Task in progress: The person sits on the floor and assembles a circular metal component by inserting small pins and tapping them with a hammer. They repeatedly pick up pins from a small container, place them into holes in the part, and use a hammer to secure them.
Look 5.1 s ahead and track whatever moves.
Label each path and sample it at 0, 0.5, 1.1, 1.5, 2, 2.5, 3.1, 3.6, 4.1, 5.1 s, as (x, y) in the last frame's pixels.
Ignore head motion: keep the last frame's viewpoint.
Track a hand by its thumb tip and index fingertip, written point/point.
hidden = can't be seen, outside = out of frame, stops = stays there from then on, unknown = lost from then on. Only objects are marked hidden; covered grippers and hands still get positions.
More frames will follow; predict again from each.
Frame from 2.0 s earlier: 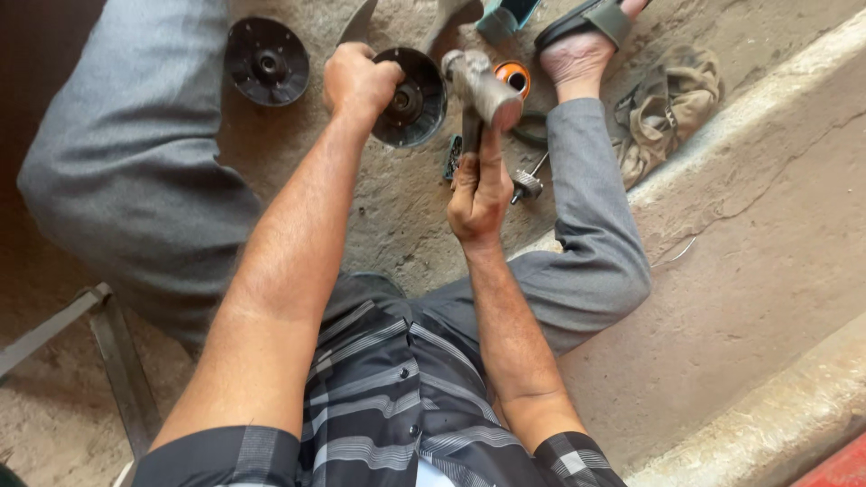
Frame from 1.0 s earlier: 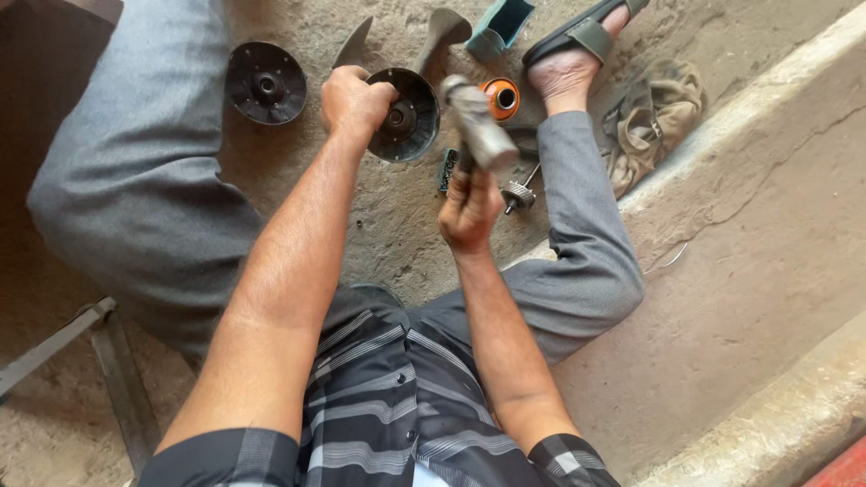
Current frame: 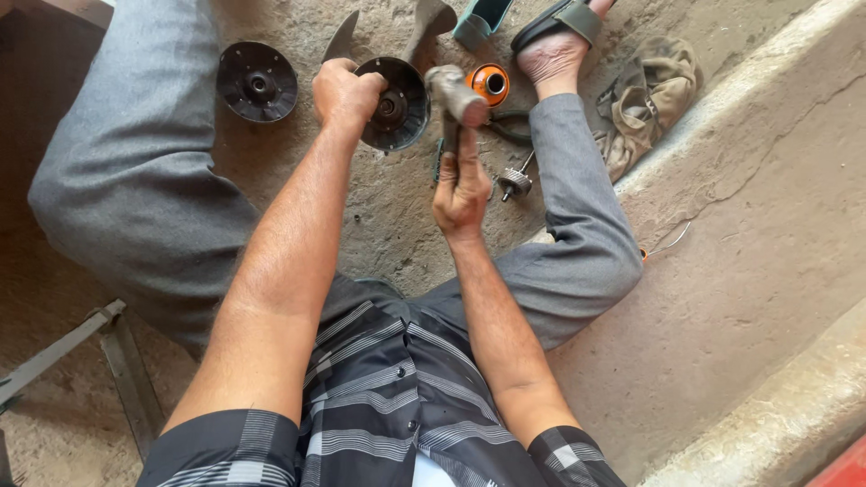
round dark metal housing: (388, 104) (386, 109) (369, 162) (388, 164) (371, 152) (381, 162) (387, 162) (384, 161) stops
ball-peen hammer: (453, 124) (441, 192) (423, 219) (434, 221) stops
left hand: (380, 82)/(366, 80) (378, 86)/(365, 75) (361, 120)/(355, 111) (368, 113)/(369, 111) (346, 135)/(343, 120) (357, 136)/(360, 127) (361, 130)/(365, 119) (357, 129)/(362, 121) (359, 131)/(362, 123) (360, 134)/(374, 127)
right hand: (448, 156)/(468, 125) (417, 201)/(434, 206) (416, 176)/(428, 167) (418, 173)/(416, 152) (407, 204)/(411, 186) (450, 168)/(463, 160) (454, 162)/(461, 159) (458, 165)/(458, 163) (458, 160)/(465, 160) (457, 145)/(455, 135)

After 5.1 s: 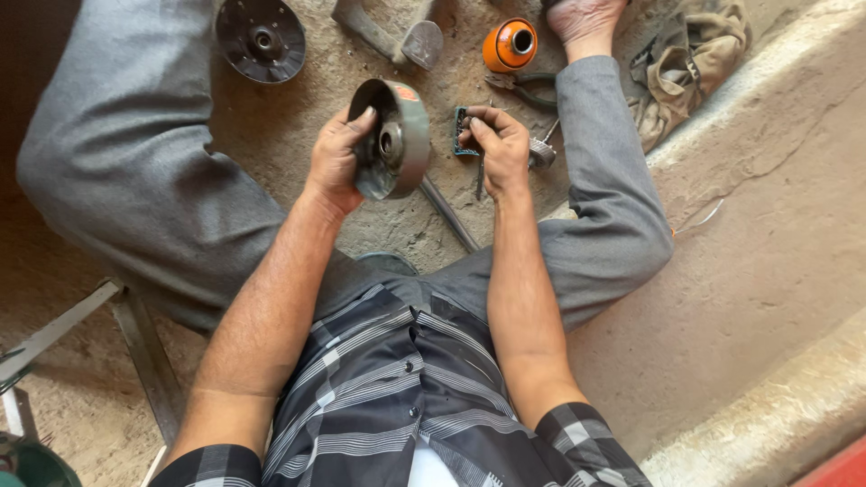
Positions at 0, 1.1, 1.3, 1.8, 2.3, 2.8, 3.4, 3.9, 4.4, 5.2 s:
round dark metal housing: (390, 138) (356, 164) (363, 165) (397, 166) (406, 170) (404, 181) (405, 174) (398, 162) stops
small metal pin: (465, 118) (376, 162) (382, 163) hidden hidden hidden hidden hidden hidden hidden
left hand: (367, 114)/(382, 105) (373, 126)/(398, 122) (372, 124)/(399, 121) (373, 121)/(382, 115) (384, 128)/(393, 120) (390, 137)/(398, 125) (384, 131)/(392, 113) (373, 123)/(375, 108) (370, 119)/(373, 104) (376, 118)/(382, 108)
right hand: (473, 121)/(471, 110) (382, 167)/(398, 160) (388, 171)/(404, 165) (436, 165)/(458, 154) (445, 173)/(470, 164) (449, 187)/(462, 173) (448, 176)/(458, 164) (433, 186)/(441, 147) (441, 184)/(443, 151) (460, 167)/(450, 153)

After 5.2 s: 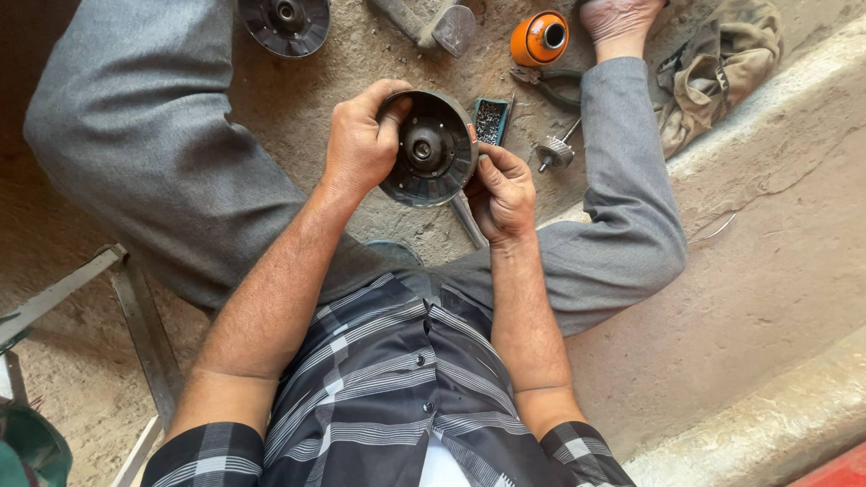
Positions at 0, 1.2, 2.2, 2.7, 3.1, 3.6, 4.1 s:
round dark metal housing: (425, 149) (383, 161) (426, 172) (424, 149) (427, 76) (426, 54) (422, 54)
ball-peen hammer: (467, 216) (467, 216) (467, 216) (467, 216) (467, 216) (467, 216) (442, 178)
left hand: (406, 100)/(413, 90) (418, 122)/(431, 142) (428, 121)/(430, 118) (423, 105)/(419, 95) (429, 88)/(398, 47) (422, 59)/(393, 19) (418, 49)/outside
right hand: (484, 161)/(475, 145) (435, 148)/(445, 141) (463, 157)/(476, 149) (459, 163)/(471, 119) (462, 70)/(471, 41) (494, 76)/(509, 51) (438, 190)/(453, 175)

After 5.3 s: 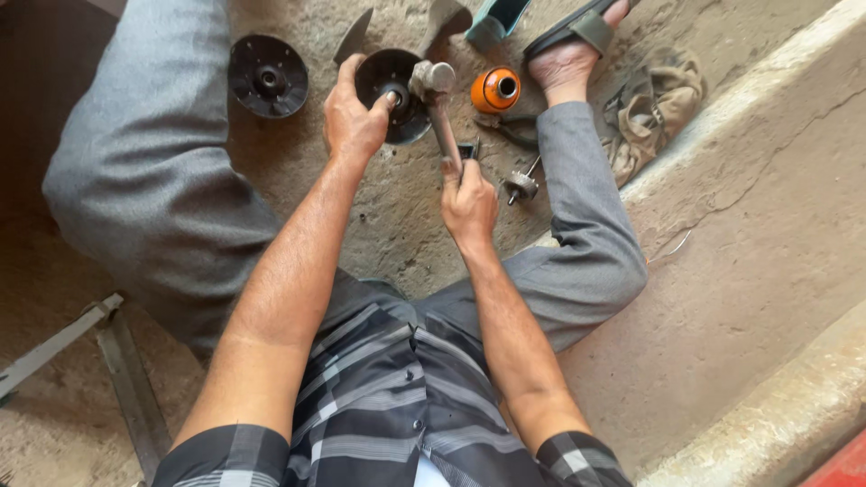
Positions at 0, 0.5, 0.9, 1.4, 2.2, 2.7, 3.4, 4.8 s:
round dark metal housing: (394, 96) (393, 97) (393, 96) (393, 99) (389, 99) (394, 111) (409, 170) (402, 196)
ball-peen hammer: (441, 124) (445, 121) (441, 128) (439, 132) (449, 182) (418, 207) (438, 233) (438, 233)
left hand: (392, 100)/(362, 58) (393, 101)/(363, 59) (391, 102)/(362, 61) (391, 102)/(362, 61) (389, 102)/(359, 59) (383, 94)/(368, 85) (402, 145)/(398, 129) (399, 166)/(397, 165)
right hand: (444, 155)/(456, 173) (446, 153)/(460, 166) (449, 163)/(453, 171) (438, 165)/(450, 179) (424, 215)/(440, 221) (405, 245)/(420, 241) (439, 176)/(441, 155) (454, 175)/(457, 175)

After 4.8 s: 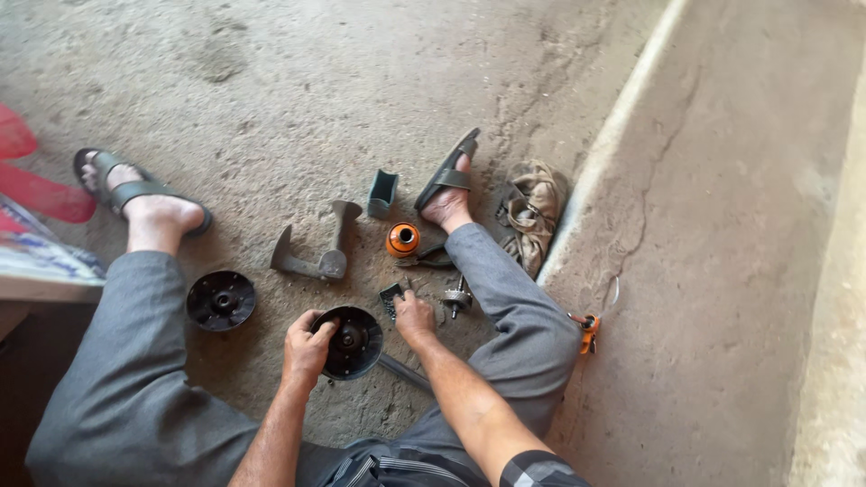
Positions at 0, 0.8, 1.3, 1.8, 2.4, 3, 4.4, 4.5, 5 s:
round dark metal housing: (346, 342) (345, 346) (322, 344) (294, 358) (290, 363) (290, 365) (321, 288) (318, 280) (310, 273)
left hand: (333, 320)/(333, 319) (333, 326)/(334, 325) (303, 321)/(322, 319) (312, 309)/(326, 327) (303, 312)/(327, 330) (308, 315)/(334, 330) (321, 295)/(291, 281) (319, 288)/(293, 276) (309, 277)/(284, 274)
right hand: (397, 301)/(400, 299) (404, 290)/(403, 293) (391, 296)/(388, 289) (312, 345)/(311, 332) (313, 342)/(309, 332) (315, 346)/(312, 337) (346, 282)/(339, 270) (345, 275)/(336, 262) (362, 268)/(367, 263)

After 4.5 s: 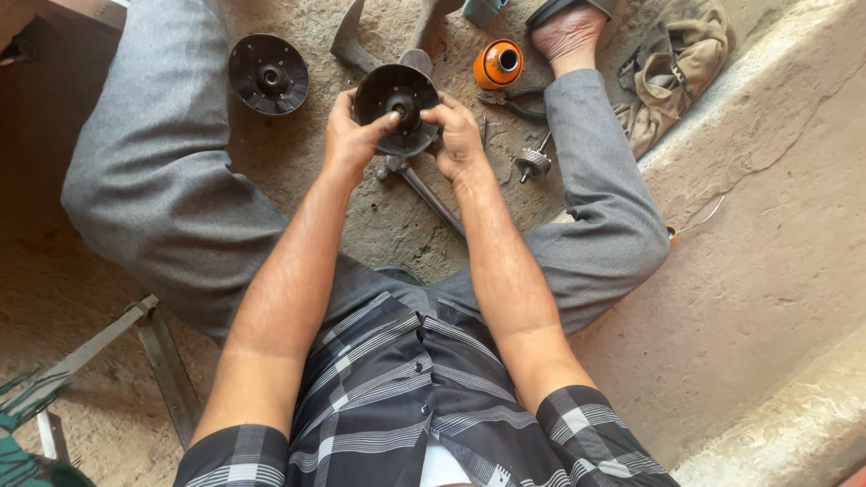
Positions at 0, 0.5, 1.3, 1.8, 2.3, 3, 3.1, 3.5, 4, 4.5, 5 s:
round dark metal housing: (396, 110) (390, 97) (388, 97) (386, 96) (388, 99) (387, 97) (392, 82) (388, 98) (389, 93) (393, 111) (401, 100)
ball-peen hammer: (424, 193) (424, 193) (429, 201) (429, 130) (429, 127) (419, 119) (439, 118) (438, 130) (455, 158) (475, 248) (480, 256)
left hand: (397, 120)/(368, 93) (388, 101)/(359, 86) (382, 102)/(351, 80) (384, 100)/(348, 76) (385, 101)/(353, 80) (387, 97)/(353, 80) (387, 95)/(352, 75) (384, 99)/(352, 79) (386, 98)/(351, 78) (395, 114)/(360, 90) (401, 104)/(365, 80)
right hand: (429, 115)/(422, 94) (448, 113)/(451, 109) (451, 203)/(460, 189) (447, 140)/(454, 147) (444, 126)/(450, 124) (445, 129)/(447, 135) (458, 143)/(456, 135) (451, 130)/(457, 134) (447, 153)/(452, 158) (440, 225)/(443, 210) (439, 187)/(450, 183)

